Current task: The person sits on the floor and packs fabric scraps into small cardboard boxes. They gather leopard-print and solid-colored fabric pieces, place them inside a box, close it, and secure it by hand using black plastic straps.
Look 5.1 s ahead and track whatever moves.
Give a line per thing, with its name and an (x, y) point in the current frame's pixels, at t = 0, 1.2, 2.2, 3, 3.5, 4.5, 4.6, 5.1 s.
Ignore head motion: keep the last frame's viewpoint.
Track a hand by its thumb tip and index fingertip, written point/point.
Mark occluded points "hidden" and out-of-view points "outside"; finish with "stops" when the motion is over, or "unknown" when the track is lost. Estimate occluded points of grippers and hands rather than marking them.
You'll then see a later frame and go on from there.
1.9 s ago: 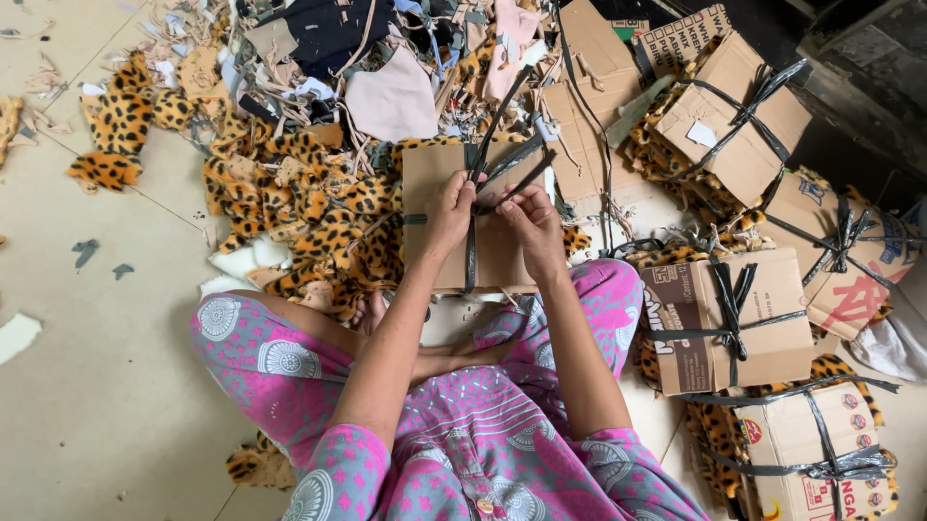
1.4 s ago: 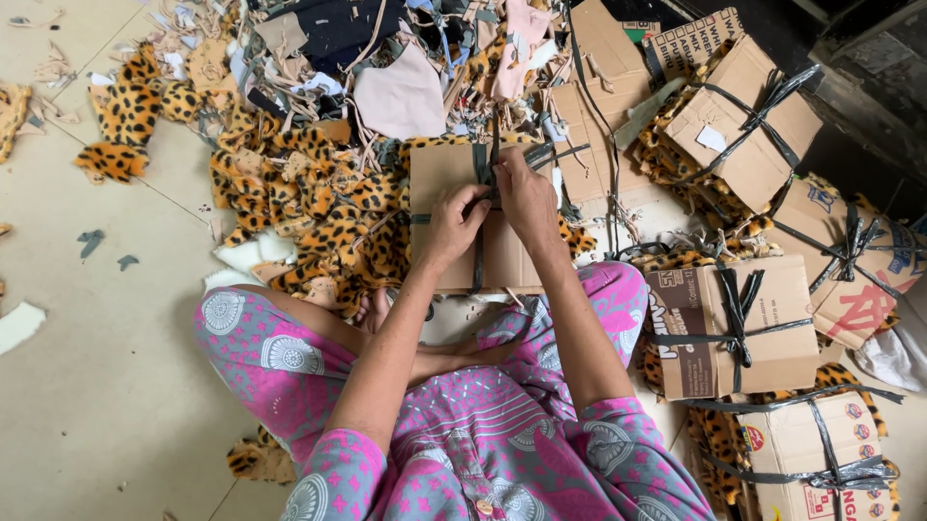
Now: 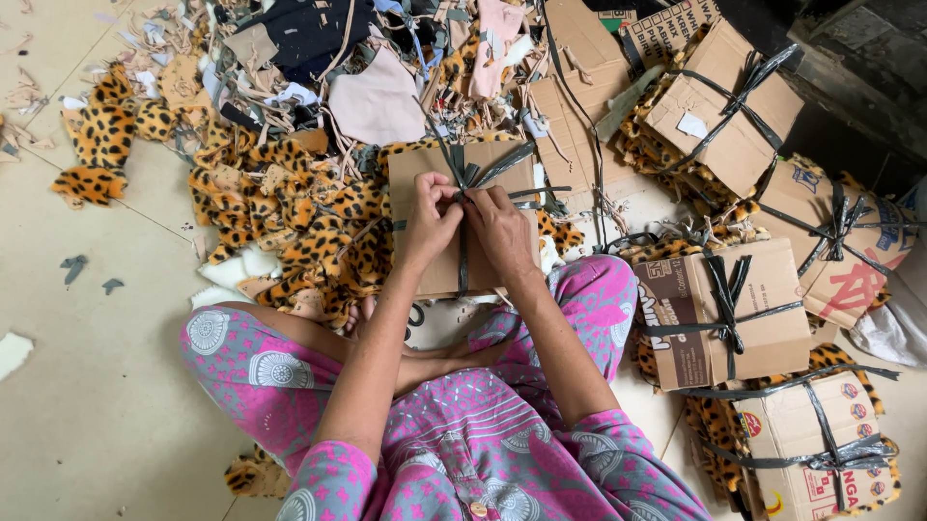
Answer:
strap-tied plain cardboard bundle: (463, 217) (469, 218) (467, 219) (595, 140) (800, 94) (817, 120) stops
thin black plastic strap: (597, 149) (597, 149) (597, 149) (597, 149) (597, 149) (597, 149) (597, 149) (581, 121)
left hand: (458, 207)/(444, 185) (472, 242)/(470, 239) (398, 214)/(394, 224) (536, 115)/(494, 126) (811, 22)/(723, 44) (574, 144)/(565, 147) (553, 166)/(546, 163) (558, 169)/(555, 177)
right hand: (465, 206)/(467, 195) (469, 187)/(465, 183) (538, 181)/(560, 173) (691, 126)/(681, 124) (898, 116)/(870, 122) (670, 144)/(673, 129) (615, 155)/(617, 143) (565, 185)/(566, 179)

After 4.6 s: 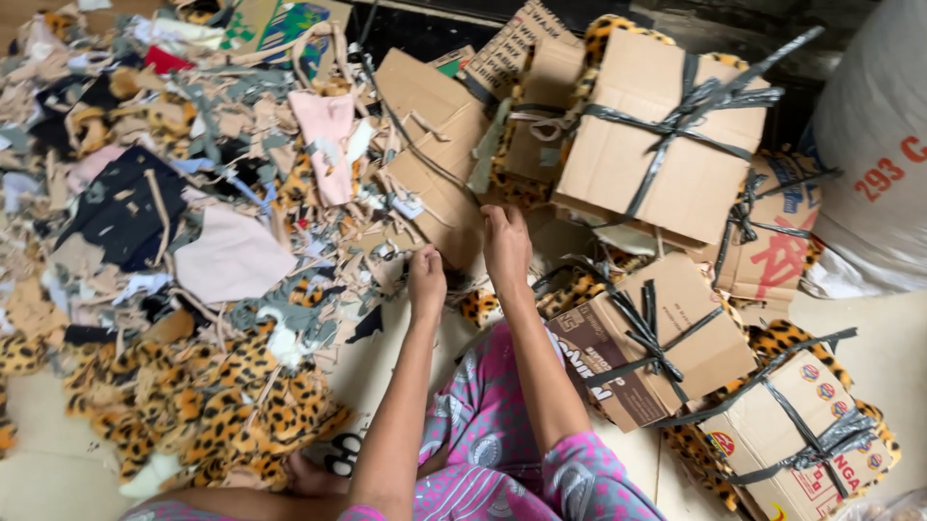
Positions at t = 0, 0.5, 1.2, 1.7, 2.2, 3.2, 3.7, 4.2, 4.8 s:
thin black plastic strap: (461, 188) (431, 219) (314, 286) (351, 304) (347, 311) (322, 331) stops
wide black plastic strap: hidden (552, 269) (568, 261) (488, 315) (369, 362) (368, 327) (350, 327) (338, 311) (332, 284)
left hand: (435, 250)/(432, 243) (437, 257)/(444, 258) (326, 300)/(348, 305) (373, 325)/(378, 326) (344, 324)/(353, 306) (303, 361)/(343, 342) (298, 350)/(334, 342) (252, 347)/(276, 343) (349, 330)/(351, 323)
right hand: (489, 221)/(486, 209) (462, 255)/(461, 247) (518, 270)/(534, 247) (426, 286)/(427, 284) (236, 435)/(230, 441) (487, 232)/(487, 230) (494, 268)/(494, 247) (516, 231)/(515, 228) (425, 369)/(423, 367)

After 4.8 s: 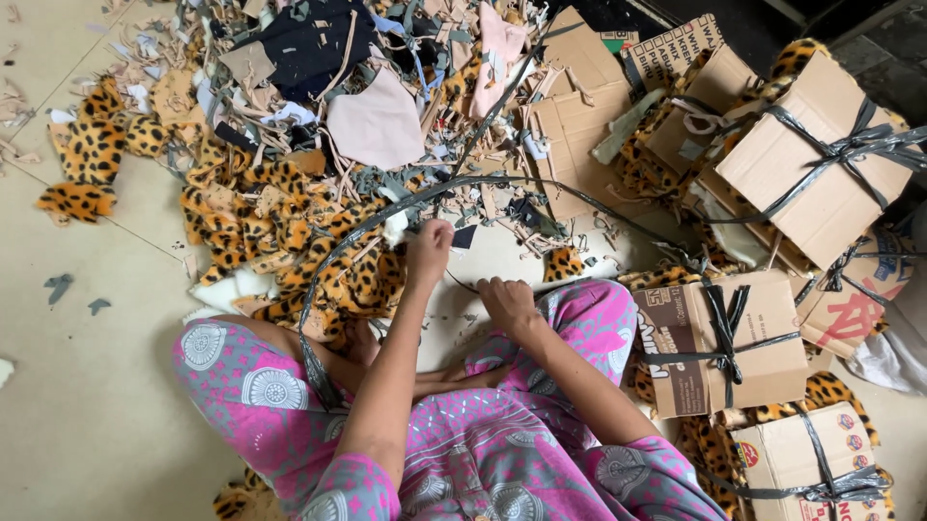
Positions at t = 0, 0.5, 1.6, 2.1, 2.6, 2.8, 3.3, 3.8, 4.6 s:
thin black plastic strap: (436, 214) (461, 233) (468, 223) (452, 223) (460, 208) (450, 318) stops
wide black plastic strap: (456, 181) (456, 181) (409, 249) (408, 255) (420, 238) (415, 240) (335, 232) stops
plain square cardboard sheet: (584, 152) (584, 152) (584, 152) (584, 152) (584, 152) (584, 152) (577, 135) (574, 133) (571, 111)
small pale blue fabric scrap: (535, 146) (535, 146) (535, 146) (535, 146) (535, 146) (535, 146) (535, 146) (573, 110) (554, 73)
left hand: (454, 230)/(453, 227) (467, 263)/(461, 233) (468, 268)/(476, 238) (476, 278)/(475, 243) (484, 265)/(475, 223) (480, 265)/(467, 223) (545, 158)/(538, 167) (568, 209)/(568, 199) (525, 152)/(531, 155)
right hand: (492, 298)/(489, 296) (465, 358)/(465, 361) (473, 200)/(466, 188) (438, 175)/(425, 151) (471, 156)/(466, 162) (534, 173)/(543, 159) (545, 181)/(564, 173) (585, 167)/(584, 147) (565, 136)/(565, 103)

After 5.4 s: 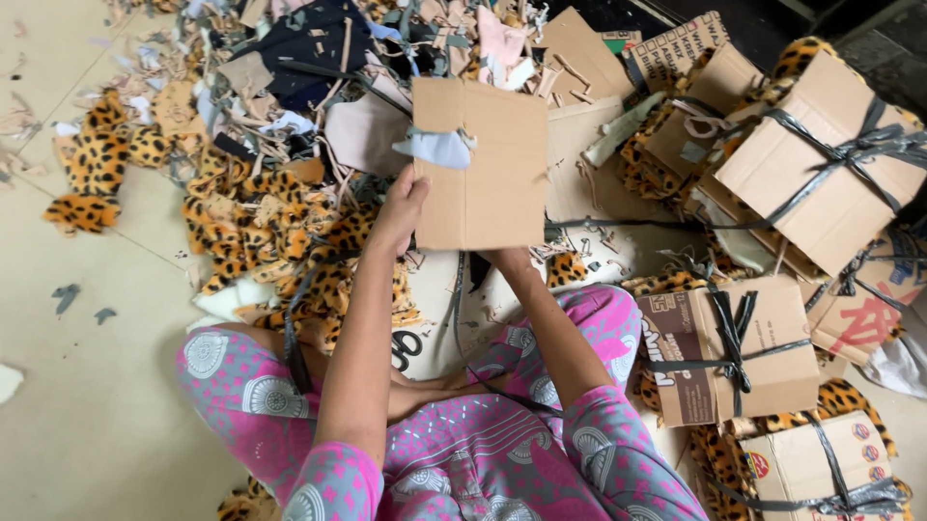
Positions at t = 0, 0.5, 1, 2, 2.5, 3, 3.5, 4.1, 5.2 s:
plain square cardboard sheet: (479, 166) (483, 243) stops
small leopard-print fabric scrap: hidden hidden hidden hidden (352, 202) (310, 143) (352, 159) (433, 196) (448, 211)
bunch of gray-green fabric scraps: hidden (392, 201) (392, 201) (359, 139) (324, 46) stops
small pale blue fabric scrap: (437, 148) (431, 234) (438, 235) hidden hidden hidden hidden hidden hidden
left hand: (430, 176)/(413, 159) (427, 259)/(421, 248) (373, 223)/(350, 209) (276, 191)/(270, 185) (291, 226)/(264, 197) (323, 222)/(297, 202) (349, 184)/(339, 162) (420, 236)/(427, 238) (454, 241)/(432, 240)
right hand: (469, 247)/(471, 240) (542, 229)/(545, 217) (539, 234)/(554, 219) (371, 144)/(368, 123) (367, 204)/(378, 187) (321, 139)/(323, 117) (373, 153)/(371, 147) (447, 223)/(431, 216) (483, 121)/(490, 109)

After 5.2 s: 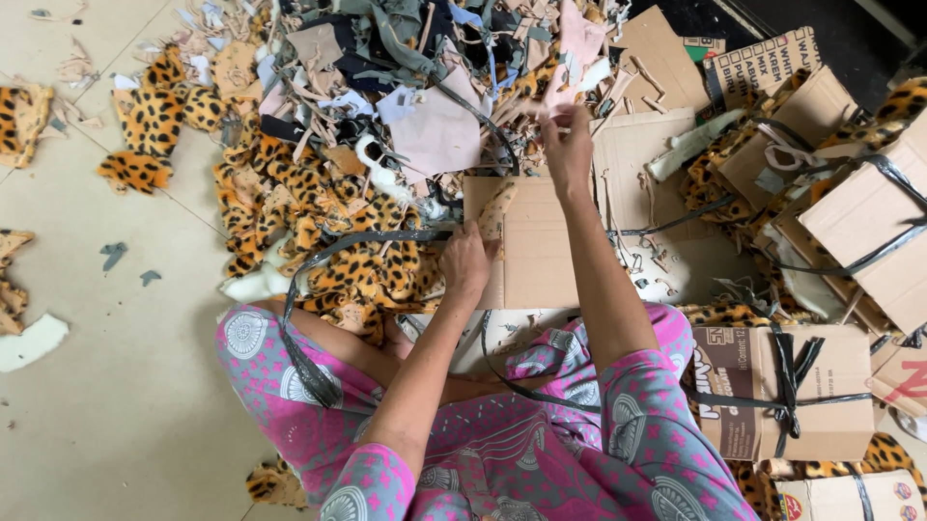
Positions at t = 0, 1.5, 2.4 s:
small leopard-print fabric scrap: (495, 210) (486, 180) (499, 191)
left hand: (499, 241)/(476, 237) (472, 183)/(462, 173) (458, 178)/(452, 177)
right hand: (545, 121)/(554, 110) (505, 199)/(514, 184) (532, 208)/(529, 195)

